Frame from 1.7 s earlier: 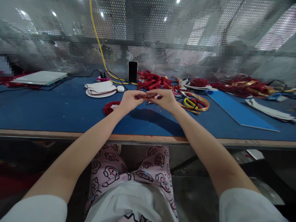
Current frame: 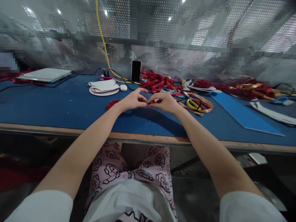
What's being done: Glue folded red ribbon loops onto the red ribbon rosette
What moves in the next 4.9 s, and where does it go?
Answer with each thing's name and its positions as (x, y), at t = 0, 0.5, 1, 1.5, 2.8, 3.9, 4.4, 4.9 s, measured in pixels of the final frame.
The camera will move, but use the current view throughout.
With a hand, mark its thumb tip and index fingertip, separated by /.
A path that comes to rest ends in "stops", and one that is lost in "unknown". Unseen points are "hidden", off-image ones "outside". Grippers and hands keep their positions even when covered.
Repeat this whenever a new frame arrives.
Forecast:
small folded red ribbon piece: (148, 104) (147, 102) (144, 95) (150, 96) (144, 94) (150, 97) stops
left hand: (147, 106)/(148, 94) (147, 106)/(149, 94) (146, 93)/(142, 98) (151, 97)/(149, 100) (148, 90)/(144, 100) (151, 97)/(150, 100) (151, 97)/(150, 99) (150, 95)/(149, 97)
right hand: (148, 106)/(147, 104) (149, 106)/(146, 103) (152, 97)/(151, 96) (152, 97)/(152, 98) (153, 94)/(154, 96) (162, 89)/(160, 91) (192, 103)/(200, 102) (192, 100)/(205, 94)

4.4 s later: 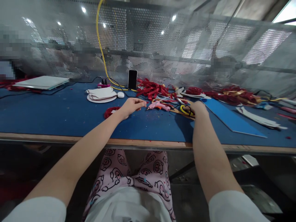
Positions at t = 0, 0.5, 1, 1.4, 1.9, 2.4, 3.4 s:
small folded red ribbon piece: (145, 103) (145, 102) (142, 100) (136, 91) (135, 94) stops
yellow-handled scissors: (186, 110) (189, 109) (184, 86) (151, 99) (150, 101) stops
left hand: (147, 104)/(146, 105) (146, 102)/(145, 104) (143, 98)/(142, 100) (134, 89)/(135, 90) (136, 93)/(134, 94) (137, 93)/(135, 96) (138, 96)/(133, 98)
right hand: (185, 109)/(192, 108) (185, 106)/(196, 100) (178, 84)/(185, 82) (147, 107)/(153, 97) (146, 110)/(151, 100) (145, 110)/(151, 101) (147, 111)/(152, 101)

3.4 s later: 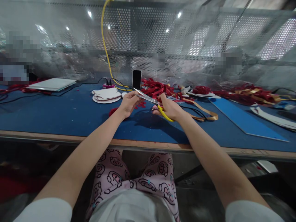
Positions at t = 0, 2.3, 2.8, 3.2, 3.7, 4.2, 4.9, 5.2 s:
small folded red ribbon piece: (139, 96) (145, 98) (144, 98) (142, 97) (144, 98) (147, 101) stops
yellow-handled scissors: (155, 102) hidden hidden (200, 109) stops
pink hot glue gun: (155, 109) (155, 109) (155, 109) (155, 109) (161, 104) (166, 93) (160, 95) (157, 97)
left hand: (142, 96)/(137, 99) (146, 97)/(145, 99) (144, 96)/(145, 100) (143, 97)/(143, 99) (144, 98)/(145, 99) (149, 100)/(148, 103) (151, 103)/(149, 105) (149, 102)/(148, 104)

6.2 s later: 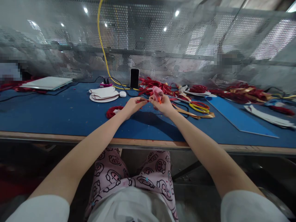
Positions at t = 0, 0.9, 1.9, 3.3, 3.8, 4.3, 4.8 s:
right hand: (147, 101)/(153, 101) (154, 101)/(162, 89) (160, 98)/(164, 91) (162, 98)/(164, 92) (161, 98)/(164, 91) stops

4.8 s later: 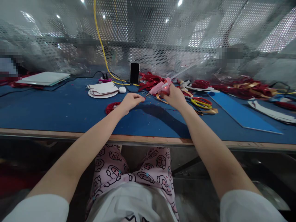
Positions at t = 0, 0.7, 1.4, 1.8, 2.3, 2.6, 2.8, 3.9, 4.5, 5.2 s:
small folded red ribbon piece: (144, 99) (142, 96) (144, 92) (145, 93) (144, 93) (144, 93) (143, 92) (140, 89) (145, 92) (145, 93)
pink hot glue gun: (160, 87) (161, 93) (161, 101) stops
left hand: (145, 100)/(144, 102) (143, 96)/(143, 97) (144, 93)/(145, 94) (145, 94)/(145, 94) (145, 94)/(144, 94) (144, 93)/(143, 94) (144, 93)/(143, 94) (140, 89)/(140, 90) (146, 93)/(145, 94) (146, 94)/(145, 94)
right hand: (160, 94)/(164, 88) (162, 98)/(165, 95) (160, 101)/(162, 99) (148, 98)/(147, 98) (165, 82)/(165, 85) (174, 74)/(173, 85) (175, 74)/(175, 88) unknown

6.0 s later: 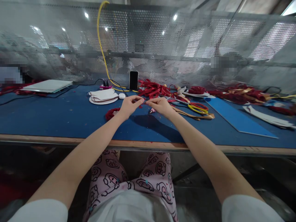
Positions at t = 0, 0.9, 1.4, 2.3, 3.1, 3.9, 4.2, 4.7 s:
small folded red ribbon piece: (145, 101) (144, 97) (138, 97) stops
left hand: (144, 100)/(143, 101) (145, 99)/(144, 100) (139, 98)/(139, 99) stops
right hand: (146, 102)/(147, 103) (156, 96)/(156, 100) (157, 93)/(159, 95) (158, 93)/(149, 101) (157, 115)/(156, 114) (161, 112)/(158, 114) (161, 118)/(159, 115) (158, 102)/(158, 108)

